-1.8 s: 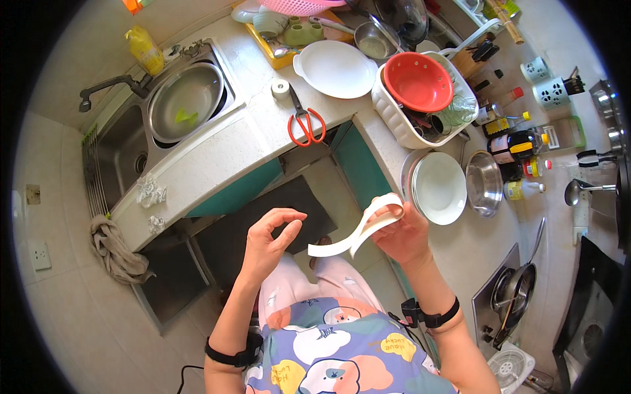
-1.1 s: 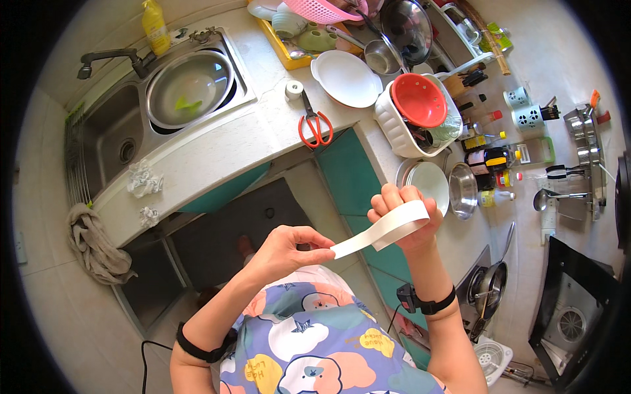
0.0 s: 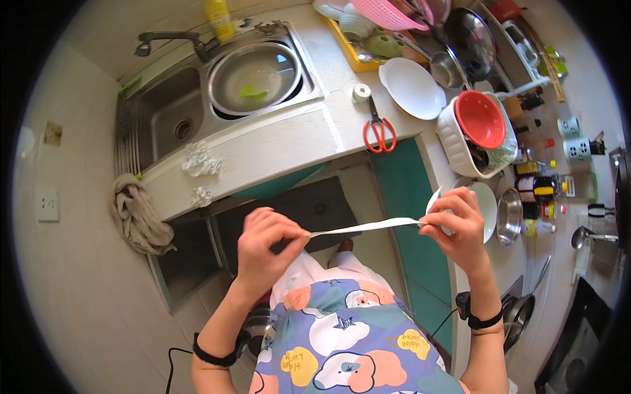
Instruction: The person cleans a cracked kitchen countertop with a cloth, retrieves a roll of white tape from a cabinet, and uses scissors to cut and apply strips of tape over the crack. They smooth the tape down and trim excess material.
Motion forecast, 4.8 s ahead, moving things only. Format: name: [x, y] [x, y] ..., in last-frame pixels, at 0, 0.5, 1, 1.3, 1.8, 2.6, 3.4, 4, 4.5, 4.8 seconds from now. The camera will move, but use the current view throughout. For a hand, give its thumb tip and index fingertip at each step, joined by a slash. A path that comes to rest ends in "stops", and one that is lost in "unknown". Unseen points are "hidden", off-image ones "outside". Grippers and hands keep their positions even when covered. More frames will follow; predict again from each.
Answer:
strip of white tape: [380, 225] [394, 273] [392, 277] [390, 293] [393, 295] [318, 232] [329, 263] [320, 243] [300, 227] [311, 225]
left hand: [303, 239]/[301, 237] [311, 270]/[319, 270] [320, 269]/[320, 268] [321, 270]/[321, 275] [320, 264]/[317, 271] [315, 260]/[312, 261] [307, 284]/[301, 280] [290, 269]/[286, 267] [303, 253]/[298, 251] [310, 251]/[306, 249]
right hand: [421, 230]/[428, 221] [445, 264]/[445, 259] [437, 291]/[436, 277] [435, 306]/[429, 304] [431, 314]/[421, 302] [419, 287]/[416, 286] [333, 265]/[325, 255] [350, 207]/[343, 203] [361, 165]/[355, 141] [363, 162]/[355, 137]

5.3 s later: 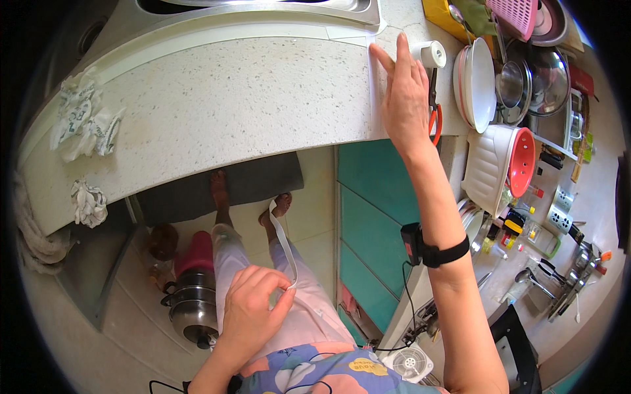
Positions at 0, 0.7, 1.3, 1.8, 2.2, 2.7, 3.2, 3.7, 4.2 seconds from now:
strip of white tape: [285, 242] [351, 288] [366, 196] [365, 111] [377, 110] [376, 106] [365, 106] [363, 104] [357, 103]
left hand: [290, 294]/[284, 291] [360, 324]/[362, 325] [364, 127]/[342, 114] [357, 19]/[351, 11] [376, 27]/[372, 18] [376, 28]/[367, 22] [351, 16]/[352, 13] [349, 16]/[352, 10] [345, 18]/[344, 9]
right hand: [395, 79]/[404, 37] [356, 252]/[336, 250] [368, 244]/[367, 232] [362, 188]/[362, 181] [375, 187]/[375, 182] [370, 189]/[374, 182] [358, 186]/[362, 180] stops

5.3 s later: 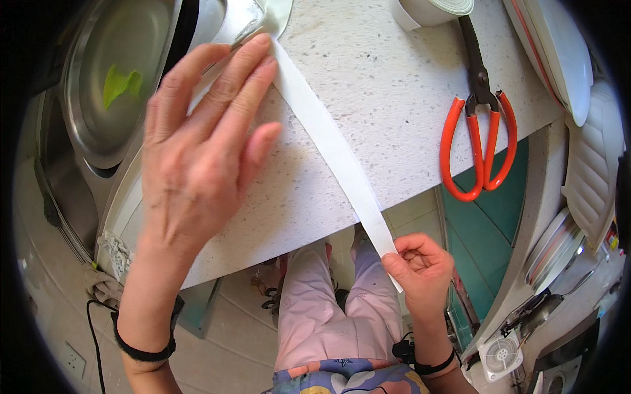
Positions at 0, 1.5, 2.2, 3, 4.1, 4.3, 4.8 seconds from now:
strip of white tape: [340, 158] [346, 169] [342, 160] [343, 154] [366, 150] [362, 151] [347, 131]
left hand: [270, 115]/[266, 64] [242, 89]/[254, 63] [292, 96]/[269, 58] [351, 184]/[272, 58] [380, 200]/[349, 141] stops
right hand: [381, 259]/[388, 245] [378, 244]/[376, 234] [370, 226]/[369, 219] [421, 226]/[423, 206] [355, 70]/[294, 46] [302, 31]/[287, 13] [283, 21]/[275, 3]

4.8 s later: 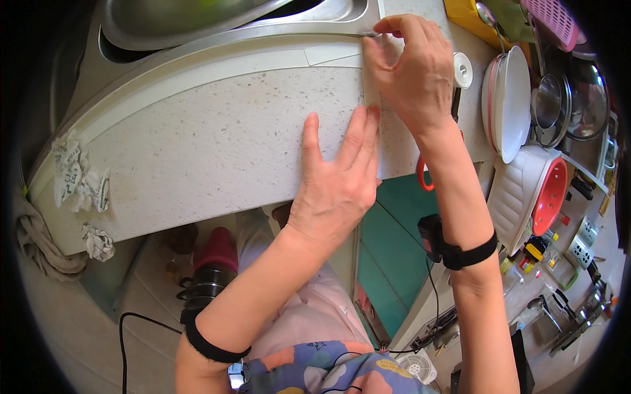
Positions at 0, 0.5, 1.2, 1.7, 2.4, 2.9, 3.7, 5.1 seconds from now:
strip of white tape: [375, 123] [377, 124] [376, 143] [356, 141] [361, 147] [351, 149] [368, 158] [329, 143]
left hand: [367, 183]/[370, 130] [366, 176]/[370, 133] [360, 172]/[369, 123] [312, 97]/[350, 55] [320, 137]/[357, 124] [319, 160]/[359, 155] [329, 159]/[344, 157] [313, 150]/[344, 137]
right hand: [371, 39]/[382, 28] [381, 35]/[385, 21] [420, 36]/[420, 8] [386, 180]/[402, 165] [358, 196]/[363, 181] [345, 189]/[344, 182] [350, 226]/[359, 221] [330, 174]/[327, 163]

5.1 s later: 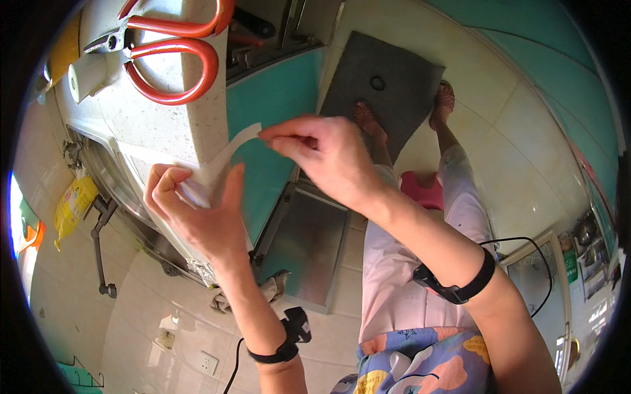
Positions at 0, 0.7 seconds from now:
left hand: [224, 166]/[184, 171] [222, 180]/[181, 177]
right hand: [275, 142]/[268, 134] [227, 150]/[221, 145]

